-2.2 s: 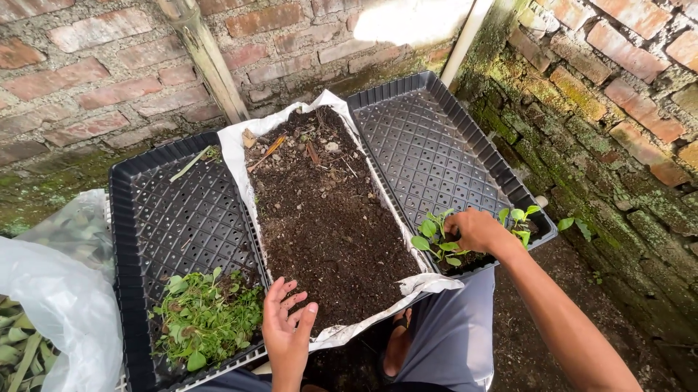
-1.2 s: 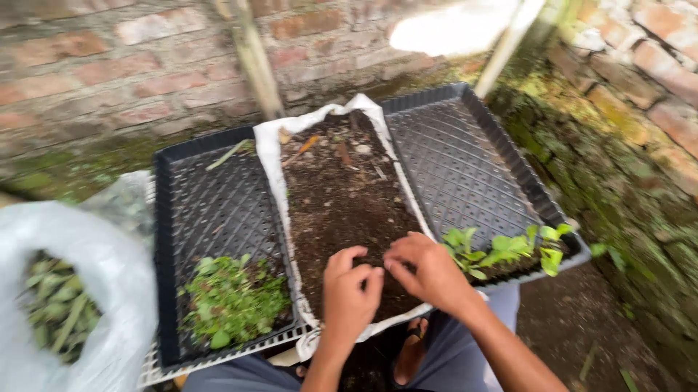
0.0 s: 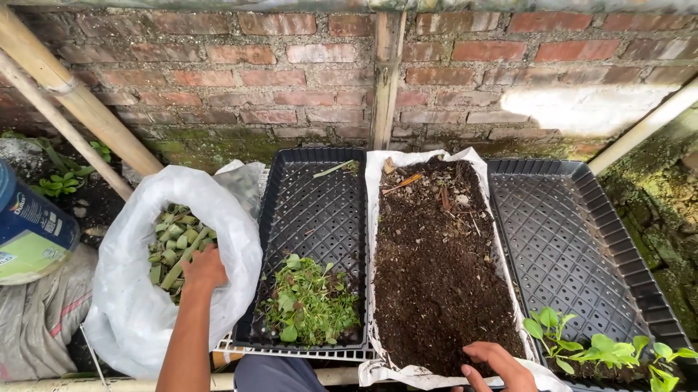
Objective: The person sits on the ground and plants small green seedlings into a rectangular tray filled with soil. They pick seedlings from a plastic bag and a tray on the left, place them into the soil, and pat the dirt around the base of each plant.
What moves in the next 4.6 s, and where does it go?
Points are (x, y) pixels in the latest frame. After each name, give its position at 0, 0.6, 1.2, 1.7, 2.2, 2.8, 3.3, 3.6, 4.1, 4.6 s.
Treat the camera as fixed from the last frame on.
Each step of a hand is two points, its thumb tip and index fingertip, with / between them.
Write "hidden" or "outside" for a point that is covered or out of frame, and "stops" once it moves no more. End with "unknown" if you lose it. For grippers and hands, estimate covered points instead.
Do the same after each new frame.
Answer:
small rolled leaf pot: hidden hidden hidden hidden hidden (229, 279) outside (500, 342) (442, 318) (445, 322)
left hand: (228, 269)/(224, 252) (193, 244)/(195, 240) (194, 253)/(196, 248) (208, 280)/(204, 264) (205, 265)/(206, 257) (234, 288)/(230, 272) outside/(452, 391) outside outside outside
right hand: (465, 371)/(466, 356) (462, 379)/(462, 363) (457, 383)/(457, 367) (457, 389)/(457, 372) (453, 391)/(452, 375) (470, 387)/(469, 363) outside/(436, 387) (489, 355)/(500, 331) (438, 331)/(438, 305) (448, 334)/(445, 312)

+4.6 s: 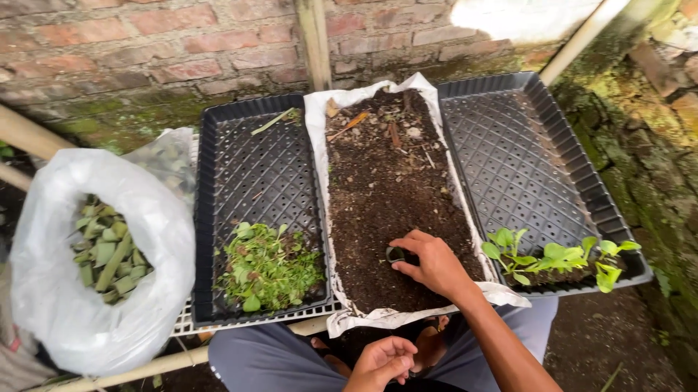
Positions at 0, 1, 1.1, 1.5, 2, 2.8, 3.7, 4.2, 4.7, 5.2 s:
small green seedling: hidden hidden hidden hidden hidden (334, 287) (362, 280) (365, 261) (387, 242) (382, 239)
left hand: (407, 360)/(415, 354) (213, 285)/(212, 275) (203, 280)/(201, 272) (244, 261)/(238, 249) (277, 258)/(277, 254) (360, 292)/(355, 253) (374, 292)/(381, 279) (376, 269)/(380, 257) (397, 247)/(398, 233) (385, 240)/(388, 234)
right hand: (398, 267)/(393, 247) (415, 294)/(413, 270) (414, 297)/(411, 271) (421, 299)/(419, 276) (424, 302)/(421, 280) (378, 303)/(368, 264) (388, 289)/(387, 278) (425, 251)/(421, 244) (410, 252)/(404, 244) (420, 272)/(428, 249)

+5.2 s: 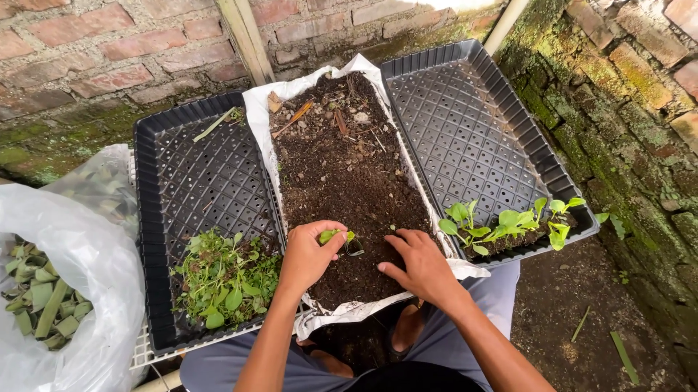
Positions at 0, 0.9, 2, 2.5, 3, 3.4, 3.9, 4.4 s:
small green seedling: (337, 235) (335, 240) (342, 233) (341, 233) (344, 230) (346, 234) (348, 235) (352, 236)
left hand: (340, 237)/(344, 230) (339, 241)/(344, 235) (343, 236)/(345, 233) (344, 235)/(346, 232) (345, 232)/(347, 229) (346, 233)/(352, 235) (347, 233)/(346, 223) (344, 253)/(352, 221)
right hand: (381, 263)/(388, 237) (376, 278)/(379, 248) (395, 201)/(386, 216) (399, 210)/(382, 217) (370, 249)/(360, 240) (370, 264)/(353, 246) (368, 265)/(353, 250) (374, 259)/(362, 244)

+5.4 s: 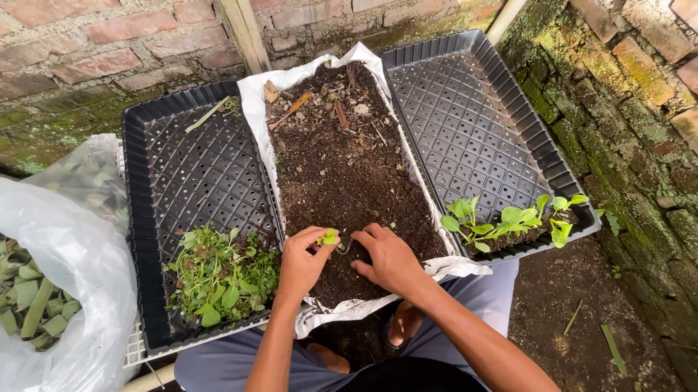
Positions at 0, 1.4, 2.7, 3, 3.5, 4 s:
right hand: (357, 264)/(353, 235) (363, 262)/(343, 249) (364, 256)/(340, 244) (363, 253)/(355, 221) (353, 244)/(340, 232) (360, 246)/(344, 237)

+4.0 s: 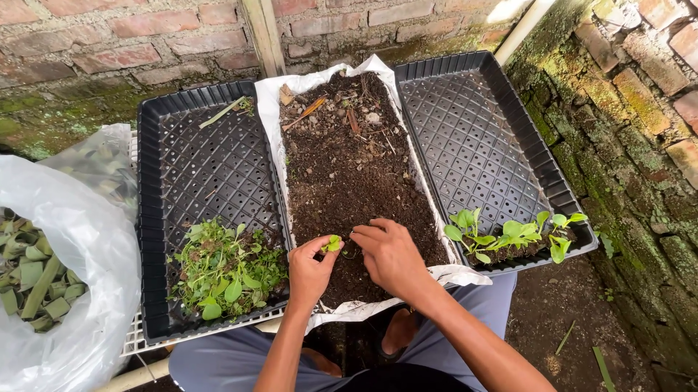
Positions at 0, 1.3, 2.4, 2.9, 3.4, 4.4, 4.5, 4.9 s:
small rolled leaf pot: (348, 250) (348, 250) (350, 255) (357, 245) (364, 250) (367, 255) stops
left hand: (338, 242)/(338, 236) (338, 241)/(337, 235) (337, 250)/(328, 224) (359, 253)/(337, 226) (365, 252)/(346, 228) (364, 253)/(332, 232) stops
right hand: (368, 249)/(352, 239) (372, 268)/(348, 250) (356, 262)/(351, 240) (355, 258)/(357, 232) (358, 259)/(367, 241) (360, 263)/(366, 232) (361, 262)/(366, 233) (362, 264)/(364, 239)

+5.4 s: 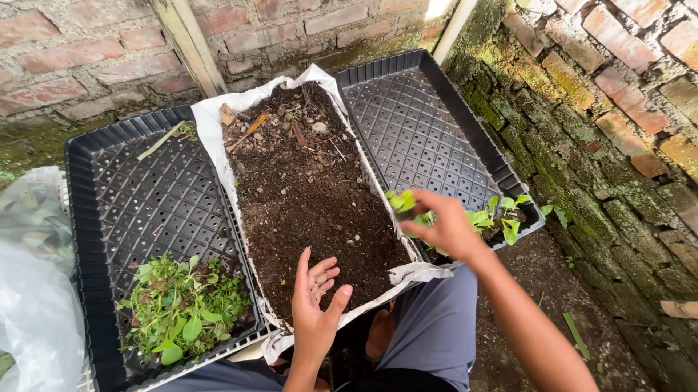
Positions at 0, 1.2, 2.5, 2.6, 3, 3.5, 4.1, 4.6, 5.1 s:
small green seedling: (400, 201) (441, 217) stops
small rolled leaf pot: hidden hidden hidden hidden hidden hidden outside (114, 341) (282, 311)
left hand: (349, 288)/(309, 251) (349, 291)/(324, 253) outside outside outside outside outside outside (273, 324)/(282, 317)
right hand: (405, 227)/(401, 192) (475, 207)/(456, 191) (357, 279)/(355, 270) (356, 280)/(354, 270) (359, 281)/(357, 273) (361, 285)/(359, 277) (361, 288)/(358, 278) (361, 289)/(358, 279) (299, 333)/(290, 292)

